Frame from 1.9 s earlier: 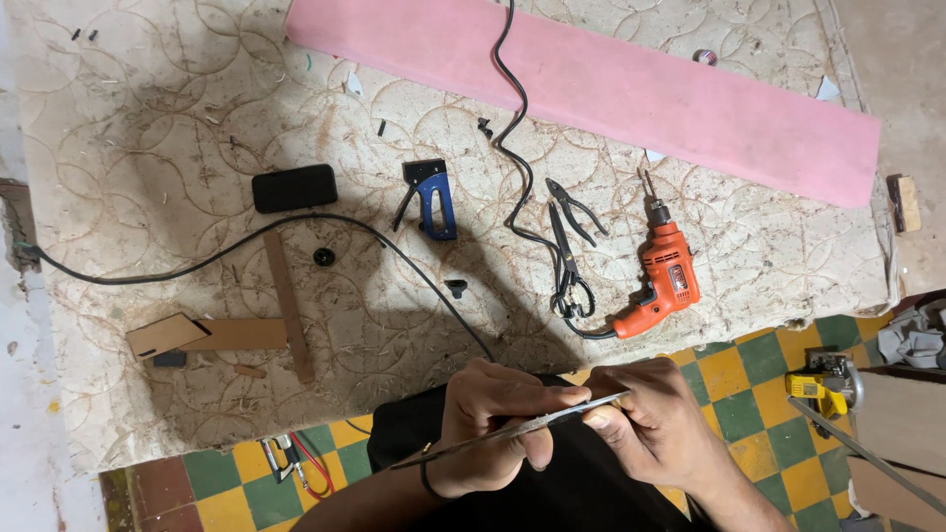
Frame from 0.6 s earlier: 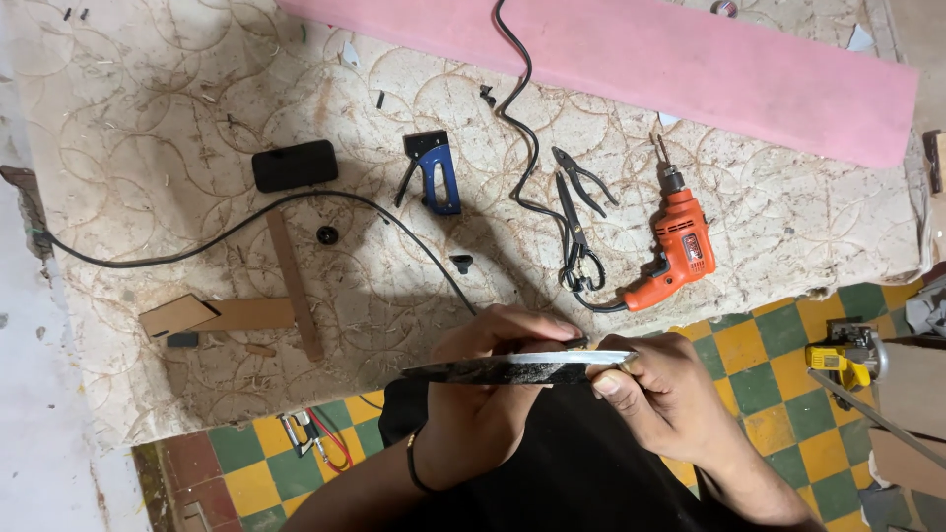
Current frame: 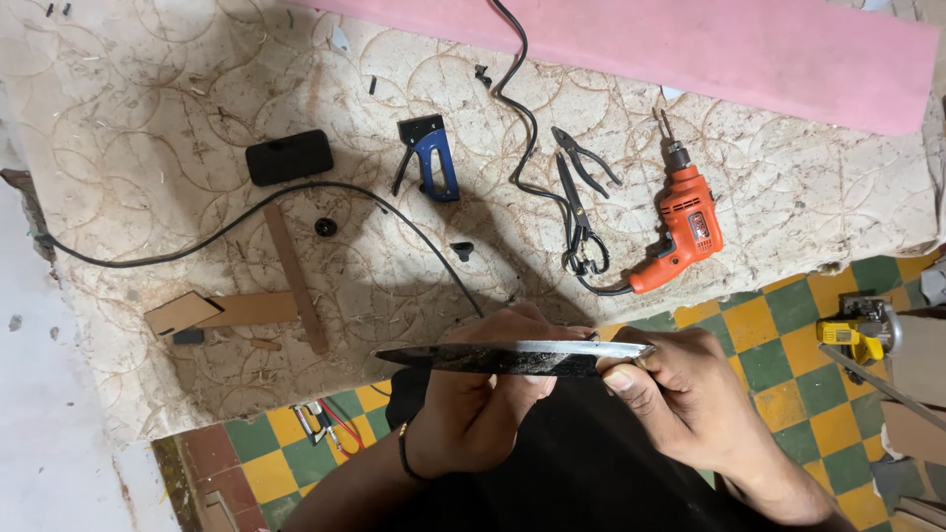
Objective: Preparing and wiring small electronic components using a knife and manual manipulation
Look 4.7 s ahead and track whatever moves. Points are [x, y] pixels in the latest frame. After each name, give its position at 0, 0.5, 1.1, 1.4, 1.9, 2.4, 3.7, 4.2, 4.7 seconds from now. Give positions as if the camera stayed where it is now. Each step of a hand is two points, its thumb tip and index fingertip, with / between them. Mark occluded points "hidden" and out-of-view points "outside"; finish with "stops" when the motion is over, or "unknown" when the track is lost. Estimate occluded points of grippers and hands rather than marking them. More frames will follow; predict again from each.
kitchen knife with wooden handle: [559, 356] [560, 370] [552, 388] [553, 402] [550, 395] [550, 387] [549, 222] [470, 232] [470, 232]
long black electrical cable: [307, 185] [310, 186] [298, 188] [297, 189] [298, 190] [293, 192] [279, 189] [302, 192] [307, 178]
left hand: [548, 373]/[573, 341] [541, 390]/[574, 358] [552, 401]/[592, 364] [559, 415]/[592, 372] [556, 409]/[587, 370] [555, 399]/[592, 362] [534, 377]/[532, 358] [517, 381]/[507, 375] [533, 399]/[513, 398]
right hand: [608, 376]/[610, 387] [606, 386]/[611, 395] [606, 396]/[621, 407] [607, 401]/[623, 412] [602, 398]/[618, 407] [606, 396]/[623, 409] [569, 273]/[568, 276] [543, 367]/[538, 336] [550, 368]/[563, 383]

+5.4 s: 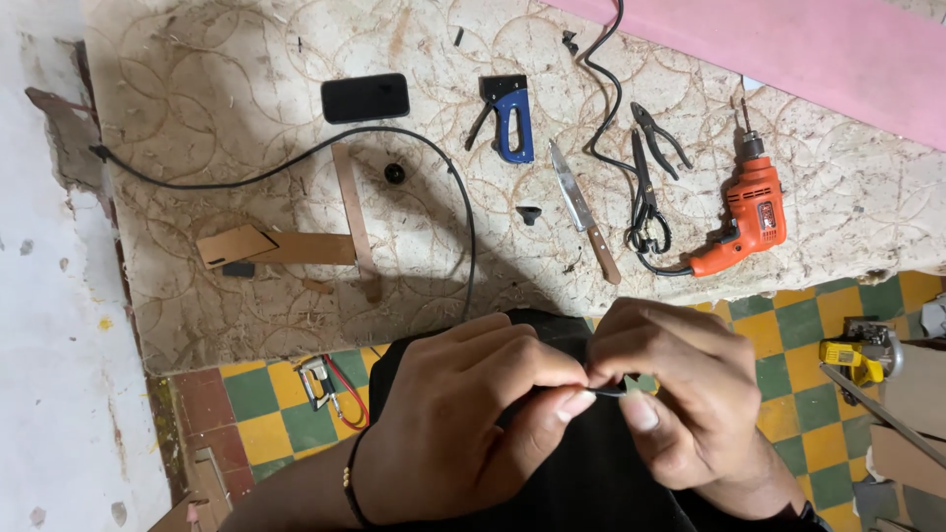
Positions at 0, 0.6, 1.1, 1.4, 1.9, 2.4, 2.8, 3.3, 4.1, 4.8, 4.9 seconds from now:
kitchen knife with wooden handle: [584, 213] [584, 213] [584, 213] [584, 213] [570, 206] [609, 232] [644, 210] [674, 173] [584, 284] [582, 300] [583, 300]
long black electrical cable: [387, 129] [373, 127] [369, 131] [366, 125] [351, 125] [370, 134] [373, 138] [369, 131] [407, 140] [420, 134] [421, 134]
left hand: [571, 402]/[572, 391] [582, 413]/[578, 403] [559, 390]/[557, 382] [567, 383]/[567, 369] [500, 308]/[500, 305] [532, 303]/[545, 307] [565, 325]/[562, 326] [556, 294]/[574, 275] [541, 303]/[567, 266] [548, 320]/[567, 257] [545, 322]/[565, 257]
right hand: [617, 391]/[595, 385] [621, 409]/[613, 416] [655, 416]/[625, 421] [650, 359]/[609, 348] [576, 231]/[597, 215] [583, 255]/[581, 266] [584, 302]/[588, 286] [595, 266]/[591, 256] [608, 336]/[589, 298] [622, 352]/[586, 313] [619, 349]/[584, 316]

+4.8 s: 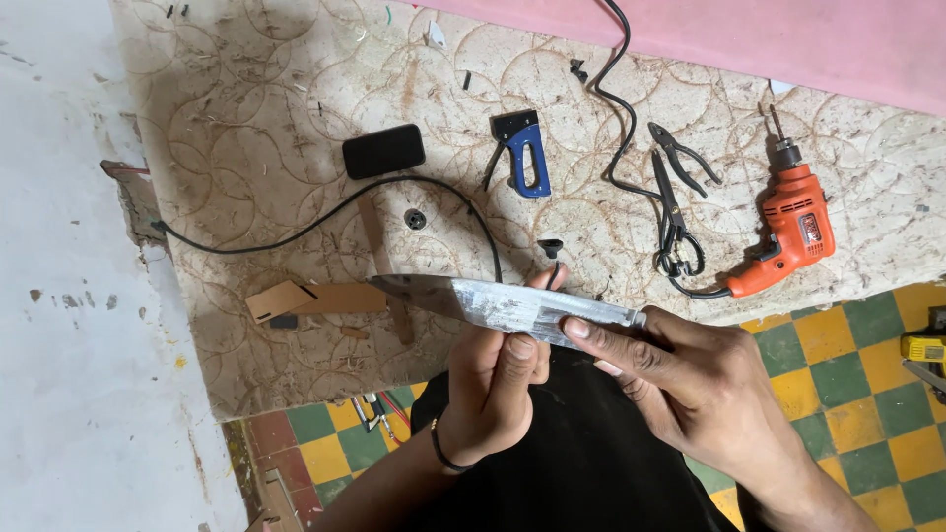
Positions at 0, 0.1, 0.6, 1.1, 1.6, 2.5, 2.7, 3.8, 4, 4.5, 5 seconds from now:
kitchen knife with wooden handle: [559, 318] [558, 318] [555, 335] [560, 347] [576, 357] [574, 355] [575, 358] [577, 364] [576, 362] [574, 374] [574, 380]
left hand: [530, 338]/[554, 277] [526, 340]/[550, 277] [523, 356]/[546, 304] [533, 367]/[559, 318] [542, 381]/[546, 373] [550, 374]/[584, 320] [551, 378]/[579, 328] [562, 387]/[589, 335] [554, 383]/[589, 330] [557, 399]/[586, 351] [569, 402]/[585, 366]
right hand: [616, 367]/[571, 329] [613, 364]/[569, 333] [621, 364]/[574, 343] [633, 374]/[585, 355] [635, 367]/[606, 358] [634, 378]/[607, 363] [637, 379]/[607, 365] [635, 387]/[611, 369] [633, 388]/[609, 368] [634, 387]/[607, 377] [644, 389]/[613, 383]

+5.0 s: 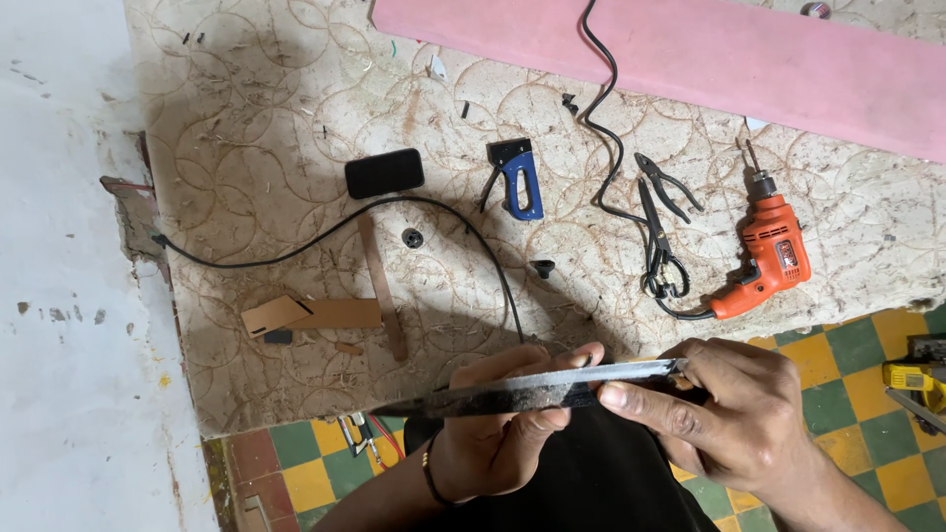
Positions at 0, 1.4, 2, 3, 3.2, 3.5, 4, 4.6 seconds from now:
kitchen knife with wooden handle: [569, 387] [568, 387] [609, 345] [546, 244] stops
long black electrical cable: [406, 199] [405, 199] [407, 200] [383, 212] [381, 209] [383, 207] stops
left hand: [564, 408]/[579, 373] [562, 411]/[591, 355] [562, 402]/[578, 389] [550, 405]/[553, 434] [545, 404]/[557, 436] [550, 398]/[548, 395] [550, 398]/[540, 470] [544, 395]/[551, 390]
right hand: [637, 399]/[607, 392] [636, 400]/[604, 392] [664, 363]/[648, 350] [590, 388]/[592, 397] [591, 392]/[595, 423] [604, 388]/[610, 425] [592, 397]/[592, 423] [593, 375]/[591, 399]

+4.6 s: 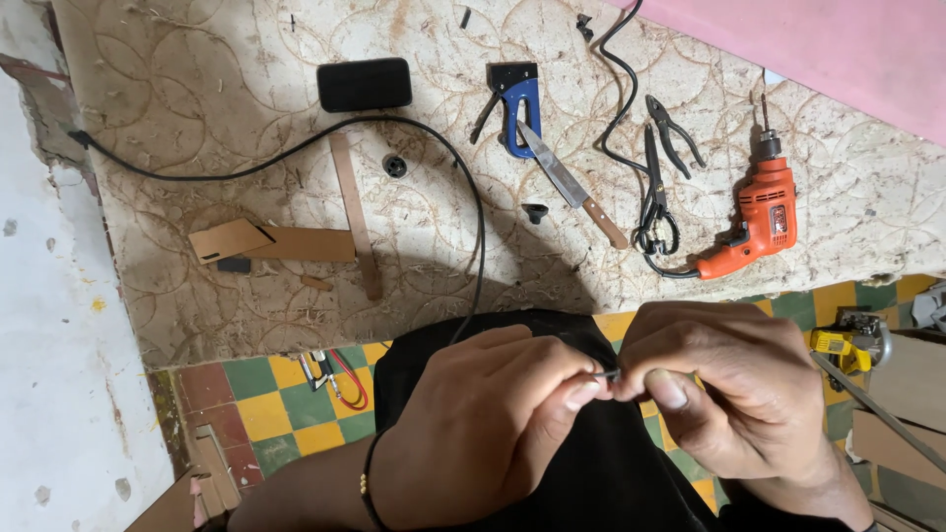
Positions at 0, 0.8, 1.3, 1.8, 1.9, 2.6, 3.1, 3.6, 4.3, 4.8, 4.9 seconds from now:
long black electrical cable: [390, 118] [378, 129] [376, 129] [379, 127] [379, 129] [390, 133] [388, 133] [392, 136] [377, 141] stops
left hand: [588, 393]/[595, 388] [612, 407]/[602, 391] [599, 400]/[586, 393] [601, 388]/[579, 371] [597, 399]/[581, 378] [578, 417]/[586, 418] [578, 440]/[558, 464] [576, 453]/[566, 473] [570, 429]/[567, 480] [581, 414]/[577, 408] [582, 414]/[581, 405]
right hand: [639, 370]/[627, 392] [614, 418]/[640, 398] [602, 407]/[625, 378] [618, 395]/[626, 381] [615, 404]/[626, 391] [619, 428]/[623, 420] [611, 439]/[612, 432] [602, 450]/[614, 454] [580, 457]/[600, 450] [620, 438]/[633, 409] [623, 428]/[636, 402]

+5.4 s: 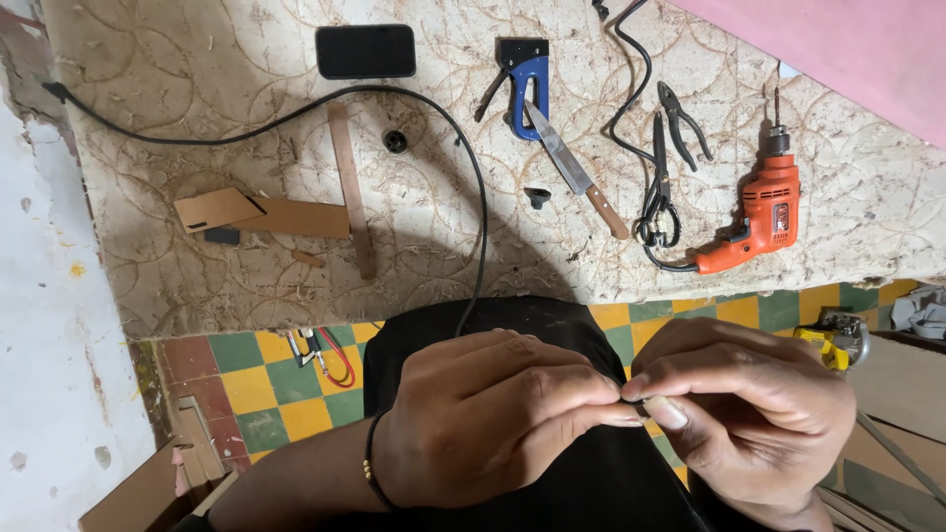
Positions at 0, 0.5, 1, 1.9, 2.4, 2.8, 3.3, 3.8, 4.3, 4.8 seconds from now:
long black electrical cable: [390, 89] [387, 91] [386, 90] [379, 96] [372, 100] [351, 110] [321, 114] [337, 114] [343, 109] [341, 106]
left hand: [616, 411]/[609, 388] [610, 402]/[592, 387] [610, 402]/[593, 390] [573, 401]/[579, 380] [583, 431]/[583, 410] [579, 424]/[576, 417] [570, 472]/[568, 460] [580, 488]/[604, 477] [586, 496]/[614, 471] [576, 494]/[589, 464]
right hand: [638, 400]/[647, 389] [634, 403]/[640, 392] [630, 401]/[642, 394] [616, 407]/[618, 388] [627, 433]/[616, 427] [610, 458]/[643, 440] [614, 489]/[646, 486] [612, 505]/[652, 505] [611, 504]/[648, 515] [598, 493]/[654, 504]

